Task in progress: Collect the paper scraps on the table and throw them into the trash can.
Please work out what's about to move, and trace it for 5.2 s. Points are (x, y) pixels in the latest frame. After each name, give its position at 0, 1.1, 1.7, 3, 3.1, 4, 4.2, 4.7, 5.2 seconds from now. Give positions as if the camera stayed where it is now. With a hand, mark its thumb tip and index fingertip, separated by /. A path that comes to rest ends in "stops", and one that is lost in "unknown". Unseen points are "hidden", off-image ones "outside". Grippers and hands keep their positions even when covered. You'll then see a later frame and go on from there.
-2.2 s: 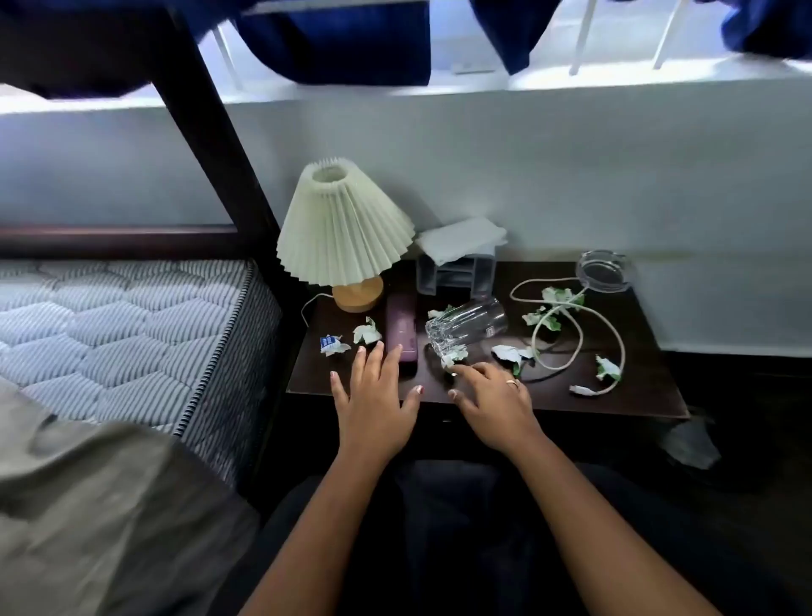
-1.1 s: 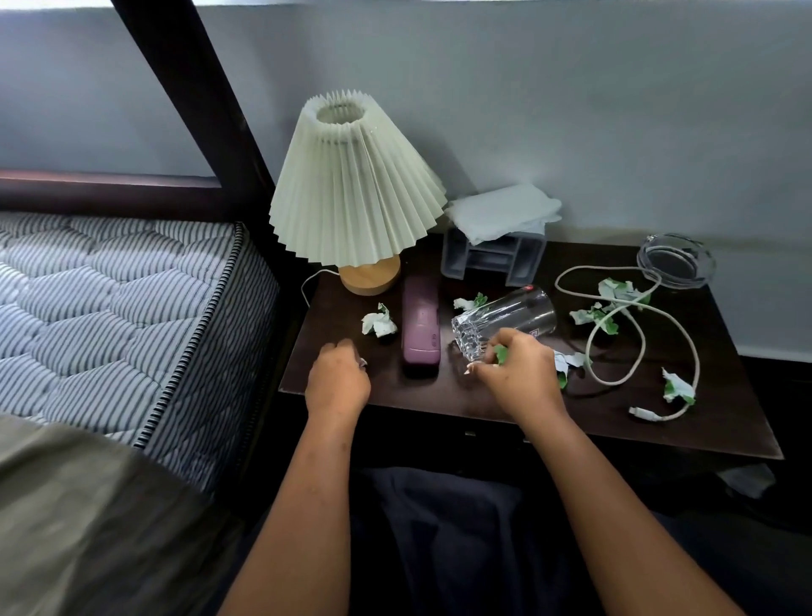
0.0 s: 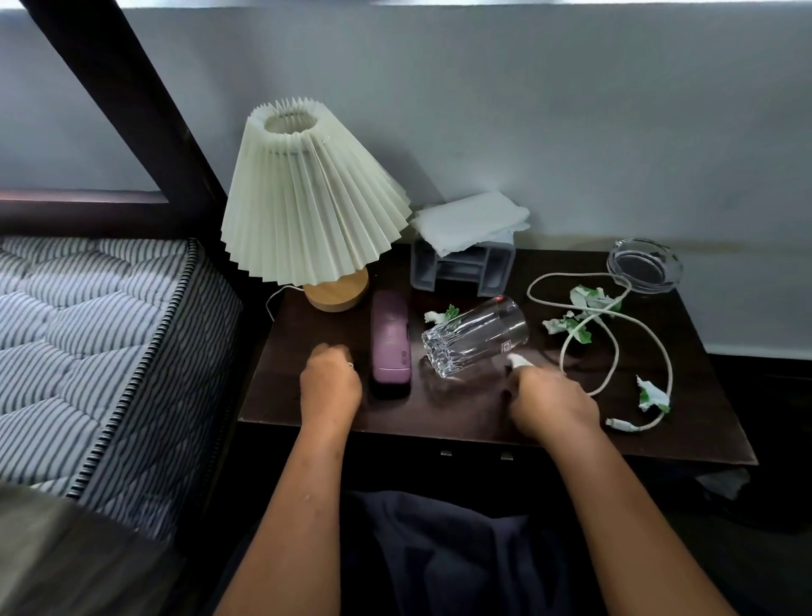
green and white paper scrap: (441, 316) (441, 316) (445, 314) (526, 333) (537, 338) hidden hidden hidden hidden
green and white paper scrap: (652, 395) (652, 395) (652, 395) (626, 404) (624, 404) hidden hidden hidden hidden
green and white paper scrap: (567, 328) (567, 328) (567, 328) (567, 328) (567, 328) (562, 332) (566, 354) (562, 327) (572, 386)
green and white paper scrap: (594, 301) (594, 301) (594, 301) (594, 301) (594, 301) (594, 301) (585, 309) (660, 305) (636, 352)
white charging cable: (606, 338) (606, 338) (606, 338) (606, 338) (606, 338) (606, 338) (606, 338) (614, 340) (579, 333)
left hand: (336, 362)/(344, 365) (426, 309)/(438, 293) (411, 321)/(446, 317) (544, 326)/(528, 335) (551, 333)/(540, 334) (552, 351)/(563, 314) (553, 352)/(552, 335) (594, 336)/(544, 319) (572, 327)/(566, 384)
right hand: (521, 391)/(512, 376) (515, 355)/(506, 354) (495, 343)/(527, 308) (631, 377)/(649, 381) (629, 370)/(639, 382) (597, 312)/(605, 286) (595, 313)/(598, 311) (666, 296)/(667, 296) (656, 324)/(661, 331)

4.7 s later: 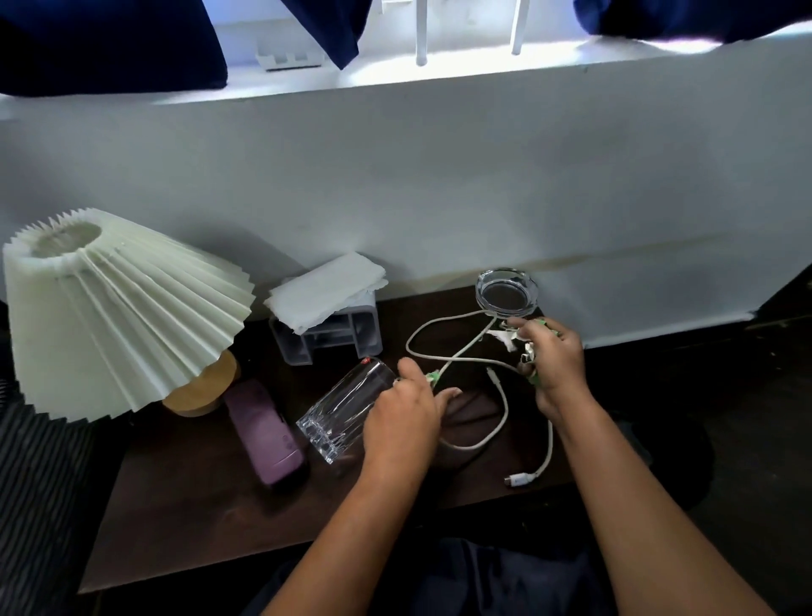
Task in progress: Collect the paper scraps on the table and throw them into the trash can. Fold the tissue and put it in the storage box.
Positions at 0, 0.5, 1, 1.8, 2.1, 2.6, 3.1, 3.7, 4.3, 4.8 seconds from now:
green and white paper scrap: (433, 378) (423, 462) hidden hidden hidden hidden hidden hidden hidden hidden
green and white paper scrap: (510, 338) (481, 408) (394, 457) (479, 423) (534, 398) (662, 396) (705, 448) hidden hidden hidden
left hand: (460, 383)/(413, 375) (399, 405)/(419, 456) (375, 452)/(387, 436) (468, 404)/(494, 403) (527, 393)/(549, 377) (638, 377)/(663, 382) (679, 442)/(712, 450) (662, 426)/(655, 417) (544, 378)/(550, 363) (328, 391)/(323, 371)
right hand: (516, 327)/(514, 329) (492, 370)/(497, 377) (396, 421)/(372, 421) (491, 352)/(472, 389) (546, 351)/(517, 377) (677, 370)/(630, 382) (743, 424)/(665, 412) (731, 435)/(691, 438) (643, 357)/(582, 354) (427, 348)/(415, 362)

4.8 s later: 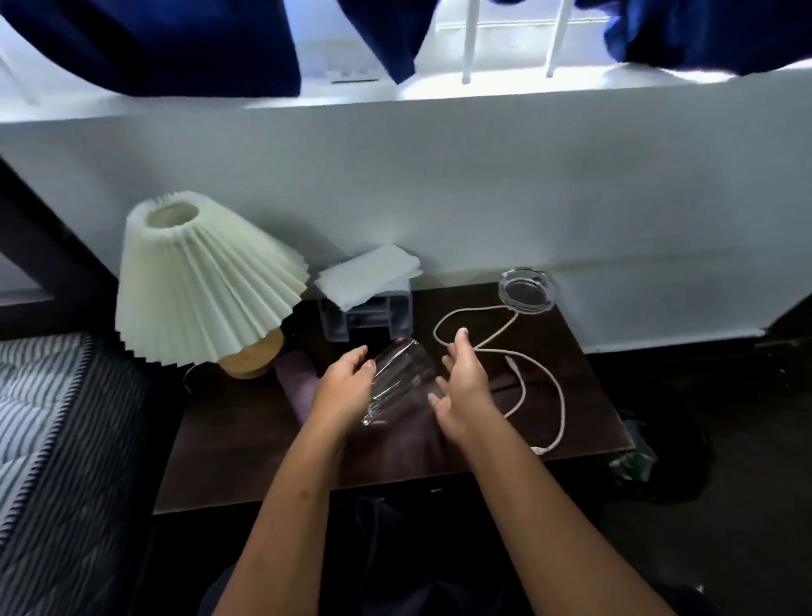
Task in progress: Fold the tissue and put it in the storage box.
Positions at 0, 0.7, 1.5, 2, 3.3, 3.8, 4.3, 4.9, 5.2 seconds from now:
white tissue: (368, 276) (368, 276) (368, 276) (368, 276) (378, 273) (388, 280) (331, 337) (345, 330) (352, 330)
gray plastic storage box: (368, 315) (368, 315) (368, 315) (368, 315) (368, 315) (368, 315) (371, 293) (365, 292) (376, 296)
clear drinking glass: (397, 378) (383, 373) (340, 343) stops
left hand: (371, 360)/(364, 344) (377, 391)/(362, 356) (344, 320)/(301, 299) (349, 313)/(312, 298) (342, 298)/(347, 292) (382, 295)/(368, 271) (308, 344)/(321, 323) (334, 329)/(355, 328) (346, 322)/(365, 334)
right hand: (459, 328)/(445, 343) (400, 353)/(432, 354) (400, 315)/(424, 294) (368, 300)/(379, 266) (380, 302)/(369, 290) (406, 252)/(397, 244) (406, 296)/(418, 278) (407, 286)/(412, 279) (418, 286)/(421, 280)

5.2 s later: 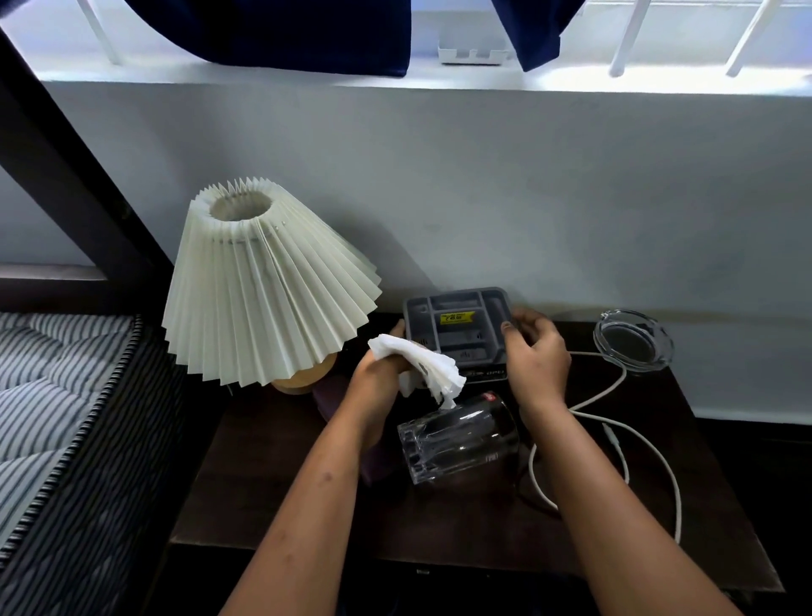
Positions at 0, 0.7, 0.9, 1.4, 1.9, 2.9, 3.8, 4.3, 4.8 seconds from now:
white tissue: (421, 365) (459, 367) (452, 365) (418, 322) (424, 337) (495, 286) (464, 272) (473, 278) (469, 292)
gray plastic storage box: (459, 330) (474, 323) (475, 323) (486, 322) (486, 322) (486, 322) (460, 328) (462, 333) (466, 338)
left hand: (418, 356)/(439, 376) (430, 360)/(453, 366) (422, 360)/(450, 362) (404, 320)/(412, 311) (412, 311)/(416, 308) (461, 340)/(471, 302) (456, 358)/(441, 315) (455, 365)/(445, 319) (455, 366)/(447, 314)
right hand: (505, 321)/(508, 313) (491, 336)/(515, 311) (499, 335)/(521, 315) (491, 308)/(476, 292) (442, 323)/(427, 327) (504, 319)/(482, 297) (493, 333)/(457, 280) (484, 325)/(474, 306) (488, 320)/(473, 314)

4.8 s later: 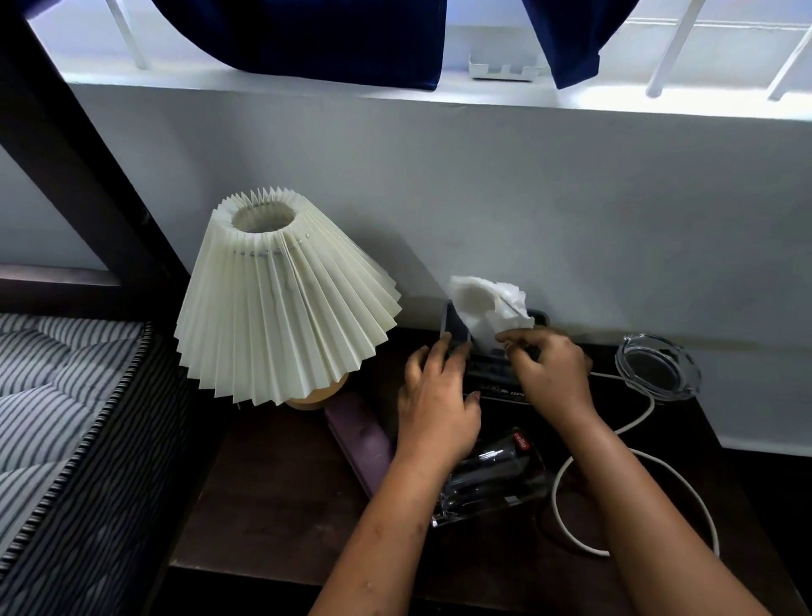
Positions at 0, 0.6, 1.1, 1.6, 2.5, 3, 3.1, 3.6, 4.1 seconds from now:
white tissue: (491, 311) (494, 296) (507, 305) (504, 309) (502, 314) (502, 299) stops
gray plastic storage box: (491, 362) (500, 356) (498, 349) (500, 356) (503, 358) (500, 343) stops
left hand: (475, 389)/(467, 333) (488, 359)/(489, 325) (493, 371)/(489, 321) (492, 354)/(483, 314) (471, 370)/(465, 319) (485, 384)/(454, 305) (489, 383)/(455, 302) (485, 376)/(451, 307) (425, 409)/(426, 367)
right hand: (510, 342)/(494, 335) (520, 345)/(503, 336) (506, 355)/(497, 335) (520, 346)/(507, 315) (515, 357)/(548, 335) (527, 354)/(548, 321) (525, 363)/(552, 321) (558, 400)/(553, 370) (513, 386)/(507, 375)

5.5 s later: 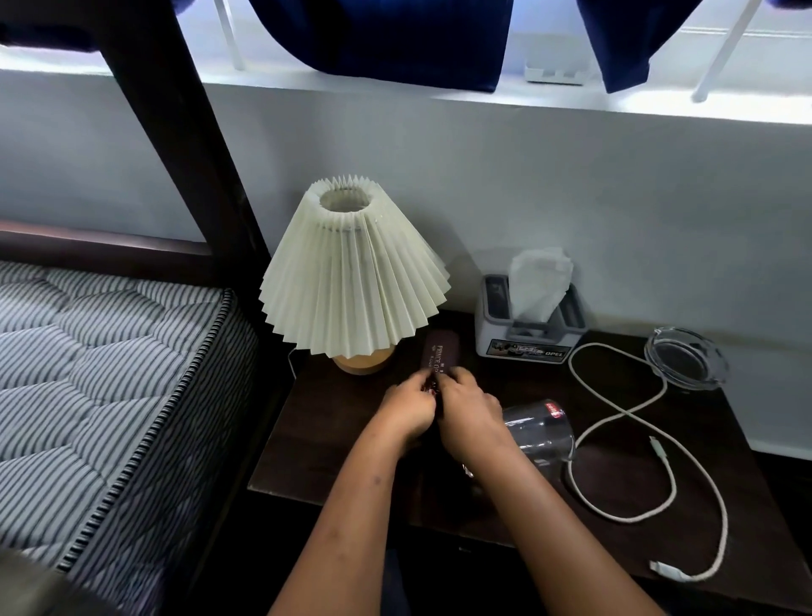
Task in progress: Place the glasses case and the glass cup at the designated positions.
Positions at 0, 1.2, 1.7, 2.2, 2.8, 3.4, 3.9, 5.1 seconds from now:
white tissue: (539, 285) (539, 285) (539, 285) (512, 281) (504, 280) stops
gray plastic storage box: (529, 324) (529, 324) (528, 327) (504, 320) (497, 321) stops
purple glasses case: (438, 362) (428, 337) stops
clear drinking glass: (529, 436) (529, 436) (529, 436) (529, 436) (529, 436) (541, 424) (682, 362) (723, 335)
left hand: (432, 387)/(433, 360) (422, 376)/(423, 346) (469, 367)/(472, 318) (472, 360)/(468, 308) (487, 366)/(480, 328) (544, 459)/(510, 405) (638, 398)/(652, 331) (661, 399)/(647, 337)
right hand: (438, 408)/(435, 369) (461, 343)/(451, 333) (575, 322)/(588, 310) (545, 318)/(553, 310) (550, 321)/(560, 311) (553, 383)/(556, 420) (616, 379)/(653, 359) (683, 353)/(721, 328)

